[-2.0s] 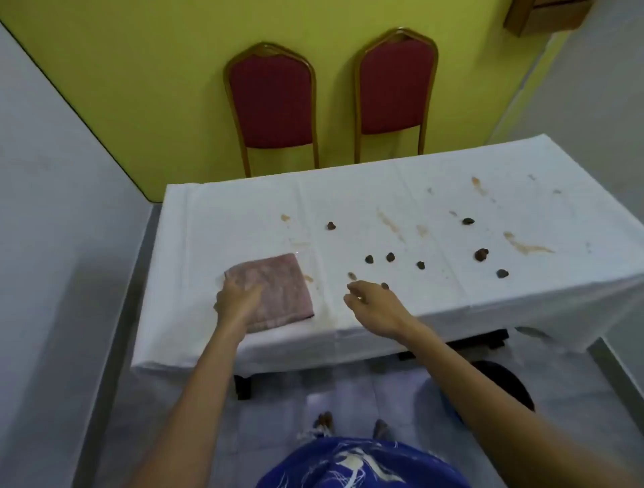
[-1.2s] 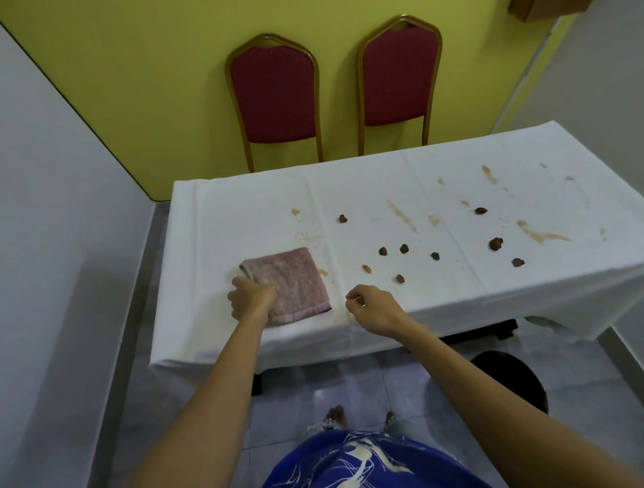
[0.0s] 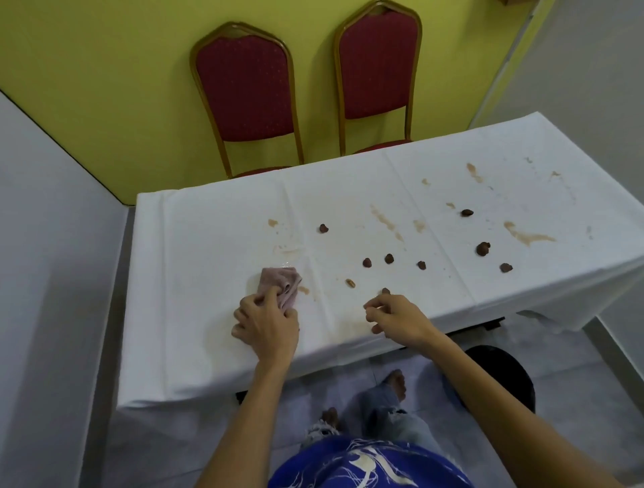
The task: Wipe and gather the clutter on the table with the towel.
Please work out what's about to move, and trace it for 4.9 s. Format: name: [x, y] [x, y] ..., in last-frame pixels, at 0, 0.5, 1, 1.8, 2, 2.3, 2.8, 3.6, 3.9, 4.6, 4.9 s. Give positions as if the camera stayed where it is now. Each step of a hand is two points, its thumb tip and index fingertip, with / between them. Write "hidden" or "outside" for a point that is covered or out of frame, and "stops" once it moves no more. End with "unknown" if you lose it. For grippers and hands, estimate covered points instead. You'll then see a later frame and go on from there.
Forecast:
pink folded towel: [279, 289] [313, 215] [347, 237] [377, 274] [409, 263] [412, 255] [461, 248] [466, 203] [483, 195] [464, 221] [479, 227]
left hand: [286, 314]/[278, 299] [310, 216]/[305, 213] [350, 236]/[350, 226] [380, 262]/[368, 261] [414, 249]/[401, 247] [423, 240]/[406, 246] [468, 238]/[452, 239] [464, 199]/[462, 195] [475, 190]/[482, 187] [461, 210]/[460, 209] [486, 235]/[459, 220]
right hand: [369, 308]/[365, 310] [419, 305]/[434, 281] [418, 306]/[434, 281] [415, 311]/[433, 280] [437, 307]/[447, 280] [498, 294]/[492, 281] [492, 304]/[486, 290] [526, 288]/[542, 268] stops

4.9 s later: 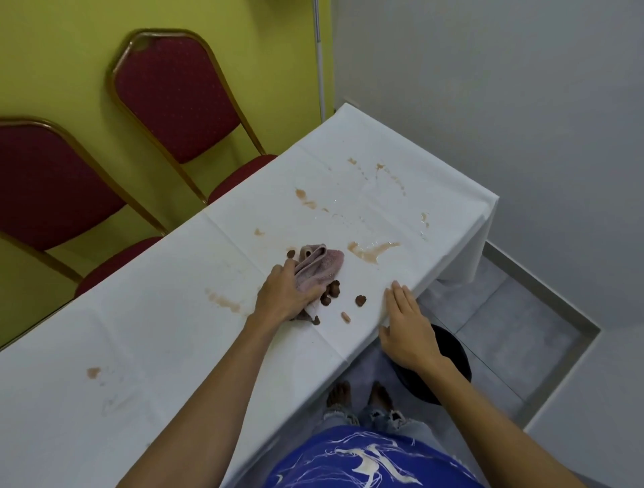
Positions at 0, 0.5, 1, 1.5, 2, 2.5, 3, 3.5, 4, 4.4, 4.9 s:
pink folded towel: [316, 274] [306, 268] [292, 257] [313, 263] [302, 283] [312, 282] [306, 293] [296, 290] [281, 290] [274, 312] [261, 333]
left hand: [322, 284]/[297, 271] [292, 270]/[296, 266] [279, 261]/[285, 257] [297, 265]/[304, 267] [284, 284]/[288, 291] [300, 292]/[293, 282] [292, 296]/[290, 296] [282, 295]/[283, 299] [270, 306]/[260, 293] [274, 353]/[262, 327] [296, 325]/[287, 307]
right hand: [382, 322]/[392, 285] [381, 323]/[392, 284] [380, 324]/[391, 285] [377, 326]/[392, 285] [377, 326]/[391, 286] [344, 343]/[345, 309] [315, 351]/[318, 307] [314, 355]/[312, 315] [307, 352]/[314, 314] [317, 348]/[317, 314] [357, 323]/[358, 302]

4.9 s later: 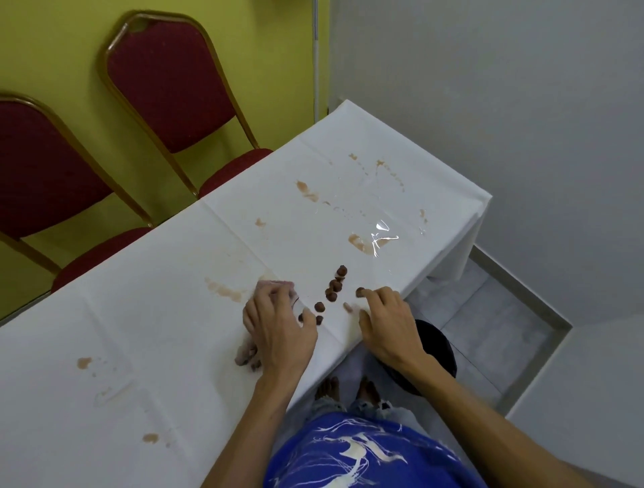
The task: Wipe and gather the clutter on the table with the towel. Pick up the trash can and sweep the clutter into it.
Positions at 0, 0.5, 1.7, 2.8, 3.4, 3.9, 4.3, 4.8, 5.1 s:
pink folded towel: [264, 322] [266, 321] [266, 321] [266, 321] [266, 321] [266, 321] [266, 321] [267, 314] [265, 303]
black lined trash can: [423, 359] [423, 359] [423, 359] [436, 367] [463, 387] [438, 382] [421, 380] [415, 373] [414, 369]
left hand: [303, 313]/[294, 295] [404, 315]/[406, 296] [420, 360]/[413, 348] [400, 397]/[389, 359] [407, 439]/[390, 373] [393, 443]/[371, 379] [368, 422]/[366, 385] [315, 329]/[305, 313] [285, 328]/[263, 299]
right hand: [362, 312]/[362, 292] [412, 325]/[415, 310] [468, 370]/[470, 362] [475, 392]/[475, 364] [515, 436]/[506, 389] [501, 424]/[475, 387] [471, 414]/[452, 387] [457, 404]/[441, 383] [455, 402]/[441, 382]

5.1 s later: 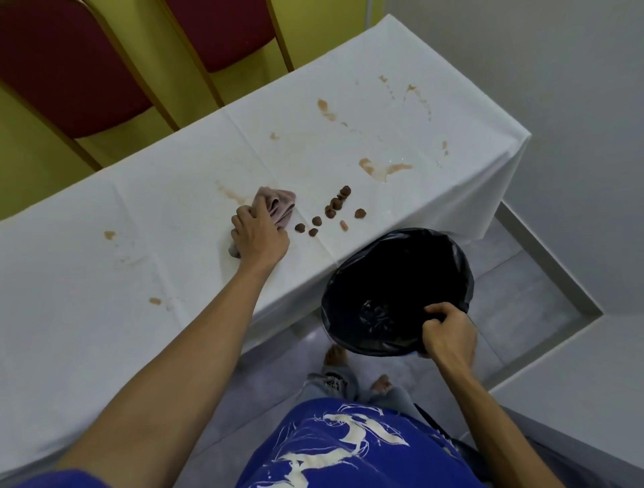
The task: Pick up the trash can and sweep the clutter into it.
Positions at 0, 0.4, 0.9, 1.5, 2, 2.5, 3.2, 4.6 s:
pink folded towel: [268, 213] [285, 209] [368, 289] [327, 177] [358, 223] [342, 194] [336, 233] [381, 264]
small tan oblong scrap: [343, 225] [343, 225] [343, 225] [343, 225] [352, 240] [362, 255] [362, 256] hidden
left hand: [278, 231]/[262, 202] [287, 224]/[284, 200] [355, 298]/[367, 291] [314, 183]/[319, 179] [350, 233]/[357, 226] [338, 194]/[345, 188] [334, 232]/[338, 230] [379, 266]/[389, 264]
right hand: [431, 328]/[422, 309] [430, 326]/[423, 308] [436, 332]/[425, 309] [443, 338]/[429, 315] [445, 336]/[430, 313] [446, 336]/[430, 312] [451, 333]/[435, 311] [449, 341]/[433, 320]

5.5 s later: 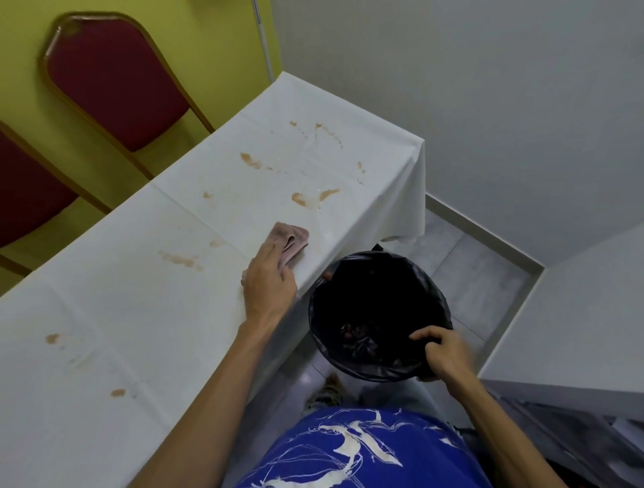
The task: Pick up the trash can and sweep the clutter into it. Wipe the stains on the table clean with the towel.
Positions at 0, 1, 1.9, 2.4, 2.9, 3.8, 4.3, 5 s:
pink folded towel: [285, 250] [283, 254] [283, 254] [283, 254] [283, 254] [284, 242] [266, 255] [215, 300]
black lined trash can: [379, 316] [418, 295] [395, 292] [401, 283] [392, 282] stops
small tan oblong scrap: [328, 276] [383, 256] [371, 270] hidden hidden hidden hidden hidden
left hand: [281, 267]/[285, 238] [367, 303]/[370, 284] [365, 299]/[370, 289] [379, 293]/[371, 280] [399, 278]/[401, 266] [295, 254]/[280, 242] [234, 253]/[241, 260] [168, 352]/[156, 332]
right hand: [431, 347]/[411, 338] [456, 332]/[444, 324] [420, 313]/[413, 303] [418, 305]/[416, 298] [419, 278]/[414, 266] [314, 251]/[308, 242] [266, 242]/[292, 243] [192, 341]/[185, 301]

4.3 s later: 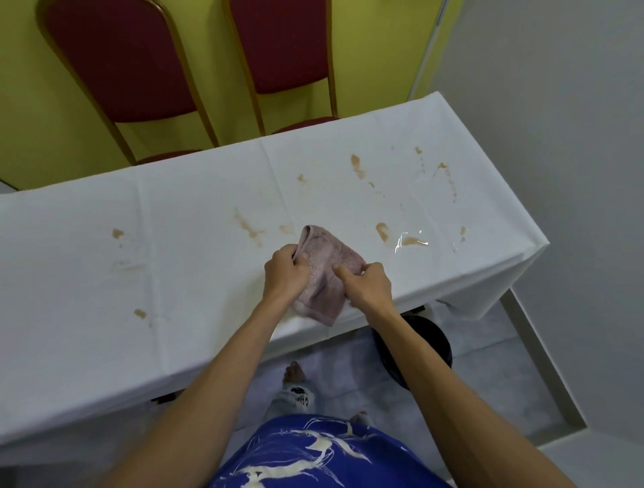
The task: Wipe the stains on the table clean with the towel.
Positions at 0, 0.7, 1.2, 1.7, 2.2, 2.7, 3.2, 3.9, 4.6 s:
pink folded towel: [324, 274] [256, 284] [272, 269] [229, 245] [296, 165] [269, 179] [303, 168] [334, 156] [308, 167]
left hand: [297, 256]/[300, 268] [195, 308]/[194, 283] [208, 293]/[188, 280] [220, 272]/[190, 264] [216, 272]/[190, 259] [243, 249]/[218, 240] [299, 224]/[278, 211] [324, 207]/[306, 192] [323, 210]/[306, 194]
right hand: [332, 263]/[354, 274] [219, 313]/[232, 271] [273, 287]/[259, 260] [230, 258]/[221, 237] [305, 174]/[291, 149] [279, 187]/[257, 176] [310, 185]/[301, 166] [343, 174]/[336, 156] [320, 181]/[308, 170]

